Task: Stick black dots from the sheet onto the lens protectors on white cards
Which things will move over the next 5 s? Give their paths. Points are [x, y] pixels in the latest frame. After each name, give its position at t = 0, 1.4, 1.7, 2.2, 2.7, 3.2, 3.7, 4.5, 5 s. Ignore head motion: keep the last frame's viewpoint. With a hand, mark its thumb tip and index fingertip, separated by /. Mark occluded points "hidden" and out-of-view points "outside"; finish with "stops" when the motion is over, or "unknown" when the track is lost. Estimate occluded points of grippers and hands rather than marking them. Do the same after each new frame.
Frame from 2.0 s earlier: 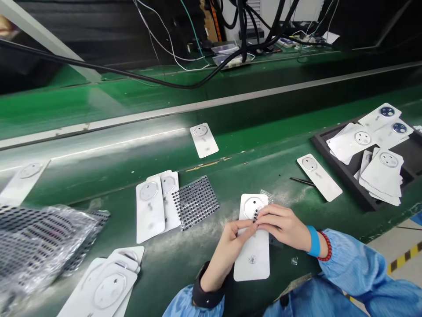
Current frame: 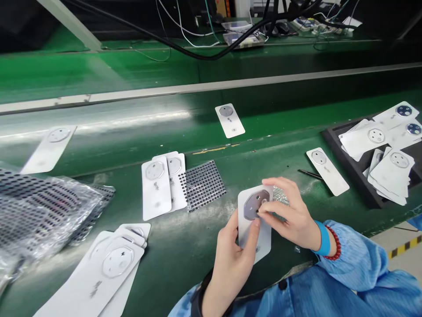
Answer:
white card with lens protector: [255, 224] [234, 232] [238, 218] [258, 227] [258, 227] [258, 227] [258, 235] [268, 241] [268, 242]
clear sheet with black dots: [279, 199] [276, 206] [275, 212] [268, 189] [271, 195] [270, 197] [270, 189] stops
left hand: [259, 220]/[259, 214] [235, 209]/[228, 204] [240, 204]/[245, 201] [260, 211]/[264, 208] [258, 211]/[266, 216] [254, 211]/[259, 214] [257, 219]/[257, 219] [262, 223]/[267, 226] [261, 224]/[264, 236]
right hand: [265, 210]/[261, 214] [271, 201]/[269, 185] [275, 198]/[270, 195] [268, 207]/[261, 208] [267, 210]/[263, 216] [265, 211]/[263, 210] [267, 214]/[258, 220] [272, 217]/[263, 224] [273, 218]/[262, 223]

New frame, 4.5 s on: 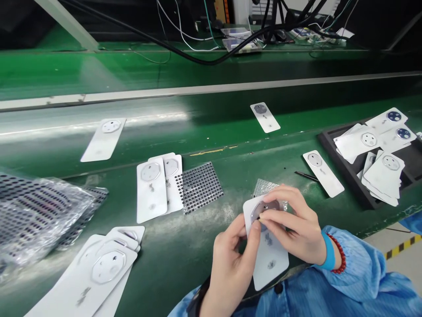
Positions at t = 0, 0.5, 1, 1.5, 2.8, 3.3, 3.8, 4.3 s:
white card with lens protector: [266, 240] [266, 243] [264, 244] [268, 246] [271, 239] [275, 237] [273, 226] [291, 202]
left hand: [260, 223]/[264, 227] [258, 224]/[261, 237] [258, 224]/[260, 241] [260, 226]/[263, 240] [265, 226]/[268, 227] [265, 224]/[272, 218] [263, 215]/[266, 214] unknown
right hand: [269, 218]/[260, 224] [270, 219]/[260, 223] [270, 214]/[263, 212] [265, 217]/[263, 216] [265, 224]/[266, 203] [269, 224]/[273, 205] [279, 211]/[271, 189] [311, 202]/[292, 194]

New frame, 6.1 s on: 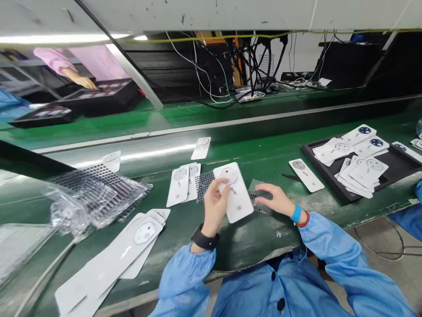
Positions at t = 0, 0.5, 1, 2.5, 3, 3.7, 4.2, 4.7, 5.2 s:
white card with lens protector: [233, 192] [248, 206] [248, 206] [244, 205] [235, 212] [248, 201] [248, 201] [248, 201] [234, 202]
clear sheet with black dots: [261, 196] [256, 186] [257, 181] [248, 170] [248, 170] [260, 188] [255, 195] [255, 196] [251, 194]
left hand: [233, 186]/[231, 182] [252, 196]/[251, 205] [251, 195]/[253, 204] [244, 201]/[242, 193] [237, 196]/[233, 195] [248, 195]/[251, 199] [250, 196]/[254, 200] [250, 197]/[254, 201] [236, 195]/[236, 195]
right hand: [253, 203]/[252, 198] [259, 197]/[253, 194] [252, 197]/[250, 199] [253, 195]/[245, 198] [254, 197]/[242, 188] [264, 203]/[258, 197] [252, 197]/[249, 202] [251, 199]/[250, 201] [260, 202]/[261, 206]

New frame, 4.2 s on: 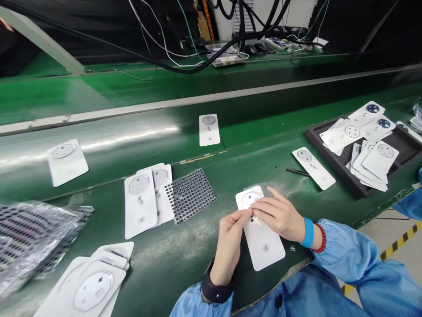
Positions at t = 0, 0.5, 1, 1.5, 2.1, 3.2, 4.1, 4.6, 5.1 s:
white card with lens protector: [260, 228] [260, 228] [237, 229] [250, 248] [259, 250] [257, 242] [367, 159] [375, 160] [375, 160]
white card with lens protector: [209, 129] [209, 129] [209, 129] [209, 129] [209, 129] [209, 129] [243, 121] [245, 121] [216, 191]
clear sheet with black dots: [262, 207] [260, 206] [253, 200] [259, 195] [259, 195] [259, 195] [259, 195] [259, 195] [262, 197]
left hand: [255, 210]/[259, 212] [255, 210]/[258, 212] [235, 210]/[233, 205] [247, 232]/[247, 223] [254, 240]/[255, 229] [245, 228]/[245, 219] [256, 132]/[241, 122] [254, 116]/[247, 113] [226, 194]/[227, 193]
right hand: [259, 212]/[254, 215] [256, 211]/[254, 214] [266, 211]/[268, 215] [254, 223]/[252, 229] [267, 243]/[249, 238] [267, 232]/[264, 190] [380, 143]/[393, 140] [289, 172]/[286, 161] [266, 207]/[260, 207]

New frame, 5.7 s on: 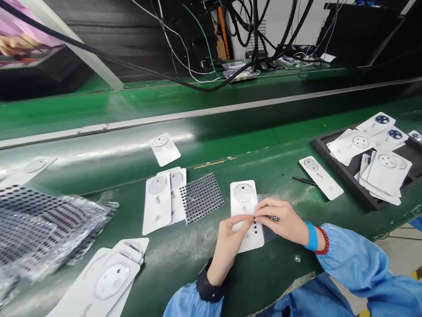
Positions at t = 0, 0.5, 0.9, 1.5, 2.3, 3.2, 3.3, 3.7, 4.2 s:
white card with lens protector: [246, 216] [246, 216] [217, 222] [255, 238] [248, 246] [255, 225] stops
left hand: [255, 218]/[256, 219] [254, 213]/[258, 220] [224, 221]/[208, 206] [260, 242]/[254, 225] [245, 223]/[242, 216] [259, 219]/[264, 222] [257, 218]/[264, 222] [255, 217]/[262, 224] [254, 215]/[259, 223]
right hand: [257, 221]/[254, 221] [259, 227]/[246, 224] [264, 215]/[260, 219] [264, 223]/[253, 227] [262, 237]/[243, 223] [263, 221]/[256, 209] [261, 219]/[257, 217] [259, 222]/[254, 224] [260, 227]/[254, 226]

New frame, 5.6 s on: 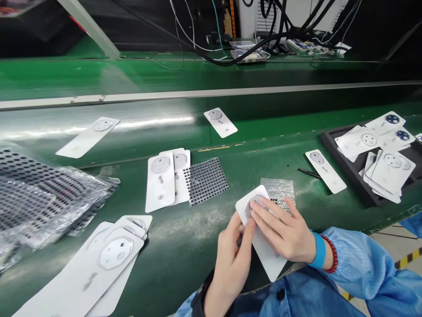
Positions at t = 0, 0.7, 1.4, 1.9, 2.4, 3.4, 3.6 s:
white card with lens protector: [263, 232] [269, 211] [400, 174] [393, 169] stops
white card with lens protector: [220, 122] [220, 122] [237, 121] hidden hidden [250, 200] [250, 200]
clear sheet with black dots: [278, 195] [278, 195] [278, 195] [277, 197] [277, 201] [263, 195] [266, 196]
left hand: [255, 220]/[257, 208] [269, 199]/[260, 195] [259, 129]/[251, 122] unknown
right hand: [265, 232]/[252, 217] [281, 212]/[267, 201] [401, 158]/[406, 166] [283, 186]/[281, 174] [277, 194]/[272, 187] [260, 208]/[254, 210] [261, 212]/[254, 212]

